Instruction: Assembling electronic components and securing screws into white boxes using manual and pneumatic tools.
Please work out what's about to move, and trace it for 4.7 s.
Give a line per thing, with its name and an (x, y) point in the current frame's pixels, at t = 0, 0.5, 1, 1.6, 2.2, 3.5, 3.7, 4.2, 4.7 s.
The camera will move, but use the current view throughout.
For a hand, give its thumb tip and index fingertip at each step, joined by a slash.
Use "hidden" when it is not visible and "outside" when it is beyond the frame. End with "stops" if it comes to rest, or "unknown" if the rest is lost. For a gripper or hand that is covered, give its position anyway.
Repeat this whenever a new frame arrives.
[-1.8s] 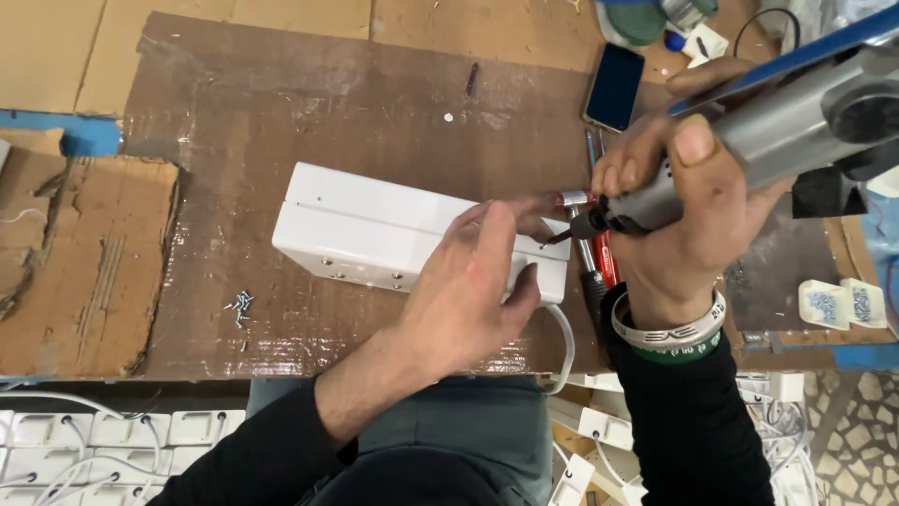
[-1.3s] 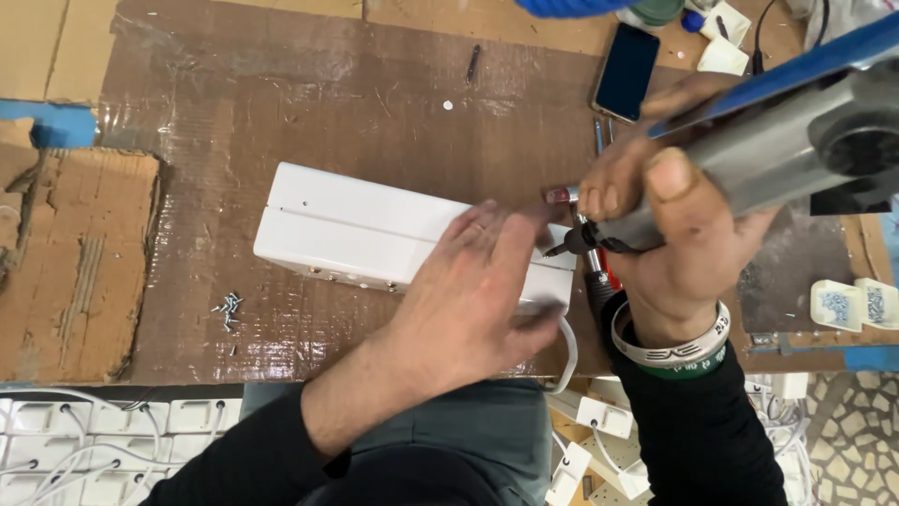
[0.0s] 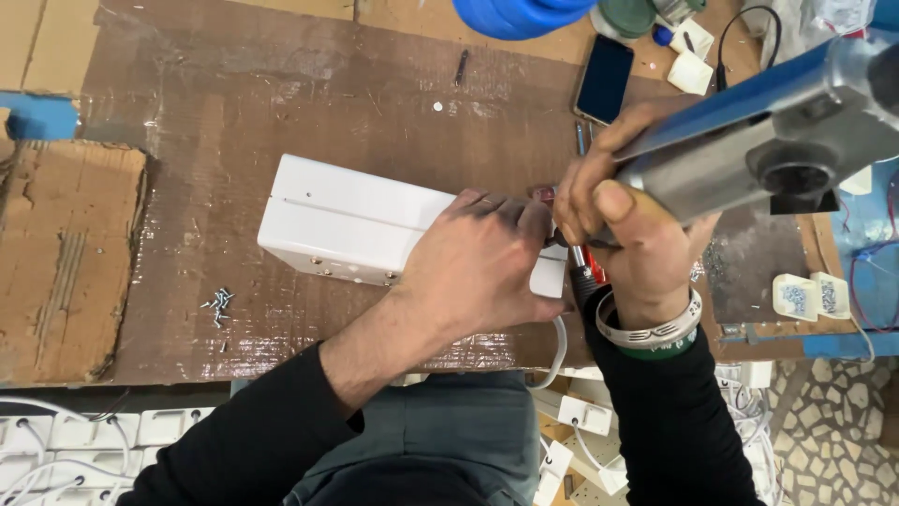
silver pneumatic screwdriver with blue coiled hose: (737, 155) (749, 165) (740, 166) (735, 173) (741, 170) (729, 166) (729, 155) (640, 227) (581, 304)
left hand: (553, 314)/(527, 219) (556, 312)/(531, 201) (553, 311)/(524, 214) (555, 309)/(525, 215) (557, 312)/(526, 212) (560, 308)/(528, 209) (557, 302)/(523, 218) (224, 339)/(219, 309) (219, 342)/(215, 340)
right hand: (606, 194)/(618, 154) (620, 199)/(631, 158) (615, 199)/(632, 161) (613, 204)/(630, 153) (612, 201)/(634, 156) (597, 199)/(620, 158) (601, 182)/(614, 144) (596, 173)/(594, 178) (577, 290)/(574, 265)

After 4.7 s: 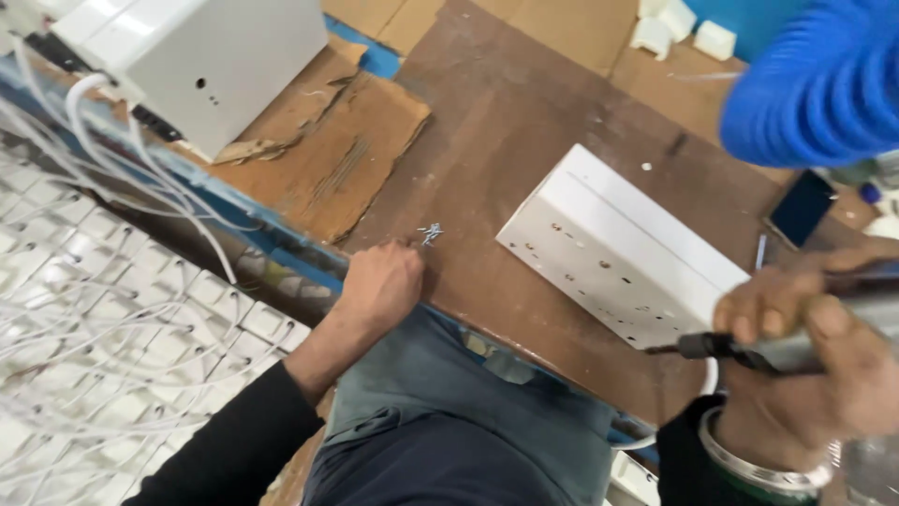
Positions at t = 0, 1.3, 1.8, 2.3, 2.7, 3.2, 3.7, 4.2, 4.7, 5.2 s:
silver pneumatic screwdriver with blue coiled hose: (822, 335) (844, 227) (877, 46) outside outside outside outside outside outside outside
small silver screw: hidden (568, 292) (601, 221) (627, 156) (618, 140) (610, 153) (599, 155) (600, 167) stops
left hand: (414, 272)/(410, 270) (549, 299)/(563, 288) (608, 238)/(602, 186) (632, 221)/(611, 130) (648, 206)/(624, 125) (611, 186)/(600, 170) stops
right hand: (829, 319)/(823, 305) (777, 242)/(774, 215) (782, 184)/(806, 130) (761, 83)/(775, 60) (738, 80)/(741, 68) (696, 99)/(698, 79) (689, 115)/(690, 81) (703, 127)/(713, 102) (704, 125)/(710, 98) (694, 126)/(703, 98)

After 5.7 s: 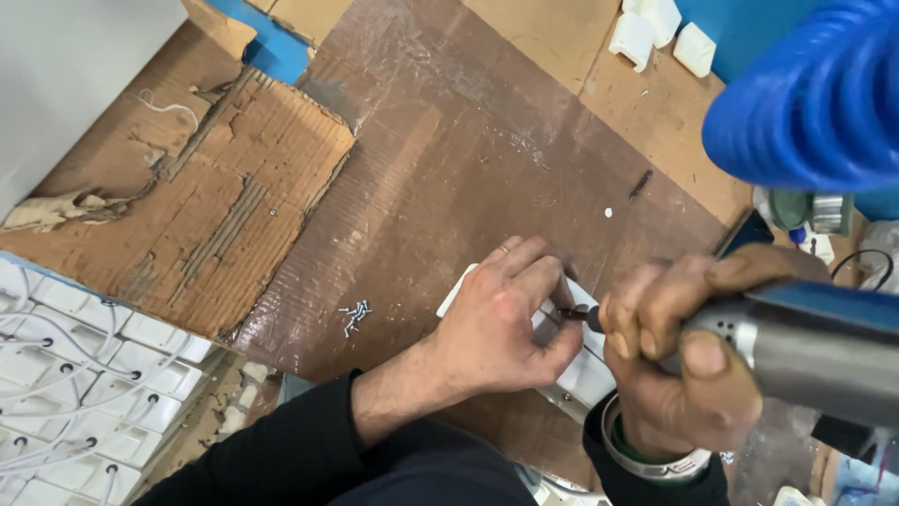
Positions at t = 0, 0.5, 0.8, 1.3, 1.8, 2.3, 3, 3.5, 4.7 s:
silver pneumatic screwdriver with blue coiled hose: (794, 351) (831, 344) (855, 353) outside outside (684, 297) stops
red-handled screwdriver: hidden hidden hidden hidden (734, 482) (707, 426) (685, 382) outside outside
left hand: (568, 325)/(553, 300) (569, 317)/(557, 295) (568, 315)/(560, 291) (577, 317)/(564, 303) (557, 325)/(554, 306) (537, 307)/(526, 284) (546, 313)/(533, 289) (549, 316)/(561, 295) (598, 343)/(639, 310)
right hand: (693, 342)/(730, 278) (697, 318)/(718, 259) (709, 303)/(726, 247) (709, 264)/(752, 200) (767, 333)/(831, 308) (638, 292)/(662, 256) (687, 402)/(700, 397) outside outside

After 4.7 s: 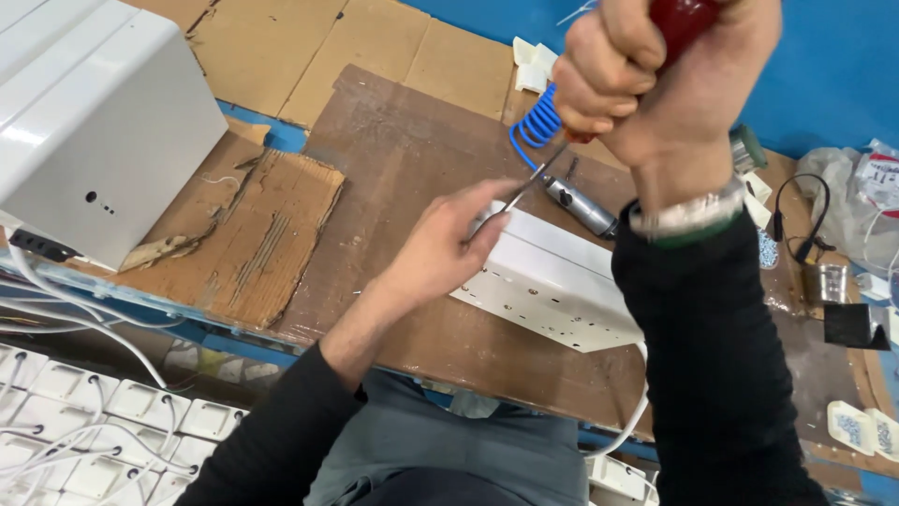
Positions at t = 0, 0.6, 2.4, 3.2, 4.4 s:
red-handled screwdriver: (618, 91) (599, 90) hidden (692, 344) (679, 335)
left hand: (501, 218)/(514, 187) (515, 210)/(509, 202) (320, 274)/(330, 249) (468, 426)/(476, 407) (547, 452)/(555, 430)
right hand: outside/(667, 67) outside unknown

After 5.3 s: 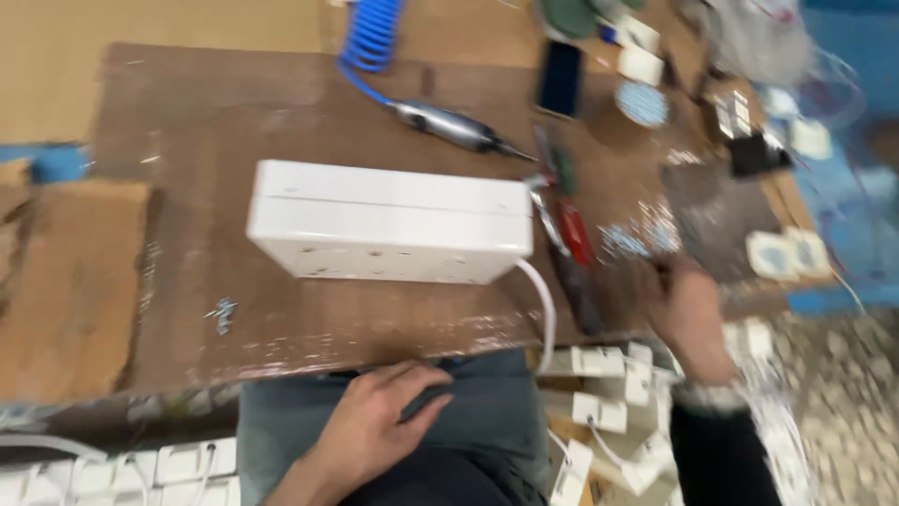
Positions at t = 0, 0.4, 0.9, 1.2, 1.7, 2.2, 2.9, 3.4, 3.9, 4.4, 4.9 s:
silver pneumatic screwdriver with blue coiled hose: (452, 128) (452, 128) (452, 128) (433, 115) (310, 73) (248, 200) outside outside outside outside outside
small silver screw: hidden (464, 365) (403, 365) (370, 350) (377, 271) (365, 284) (301, 178) (316, 168) (316, 175) (316, 175) (304, 173)
left hand: (445, 400)/(445, 378) (436, 385)/(442, 360) (377, 389)/(375, 382) (342, 365)/(349, 351) (331, 302)/(346, 279) (317, 319)/(342, 303) (281, 208)/(215, 119) (280, 183)/(246, 110) (299, 184)/(241, 119) (298, 188)/(233, 115) (297, 190)/(234, 116)
right hand: (643, 267)/(650, 263) (463, 380)/(457, 371) (457, 129)/(475, 93) (452, 135)/(470, 116) (441, 57)/(418, 68) (355, 151)/(349, 114) (271, 19)/outside (246, 19)/outside (256, 48)/(257, 1) (266, 70)/(281, 20) (263, 52)/(277, 17)

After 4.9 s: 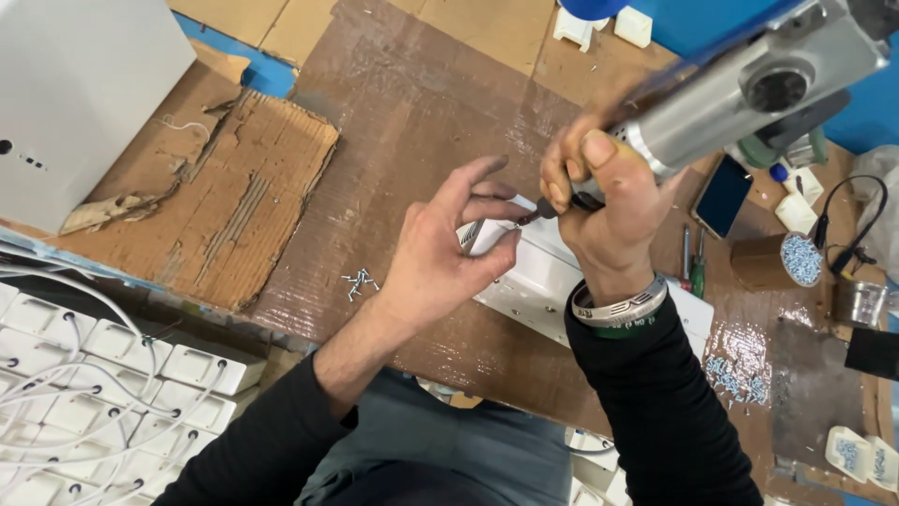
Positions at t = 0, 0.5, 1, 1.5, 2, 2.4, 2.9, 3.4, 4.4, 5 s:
white metal box with cable: (558, 285) (558, 285) (558, 285) (558, 285) (558, 285) (567, 290) (564, 321) (508, 365) (528, 293) (532, 290)
silver pneumatic screwdriver with blue coiled hose: (705, 115) (708, 122) (691, 121) (685, 118) (860, 165) (666, 187) (598, 222) stops
left hand: (511, 239)/(499, 154) (512, 243)/(498, 155) (514, 243)/(497, 154) (513, 243)/(499, 154) (500, 251)/(497, 179) (499, 204)/(484, 188) (455, 226)/(463, 213) (428, 375)/(421, 339) (504, 237)/(470, 174) (515, 218)/(489, 182)
right hand: (598, 139)/(607, 104) (595, 141)/(616, 117) (575, 150)/(595, 110) (584, 147)/(604, 121) (823, 171)/(820, 160) (657, 225)/(689, 208) (662, 275)/(666, 263) (598, 424)/(608, 386) (596, 411)/(541, 399) (603, 410)/(542, 384)

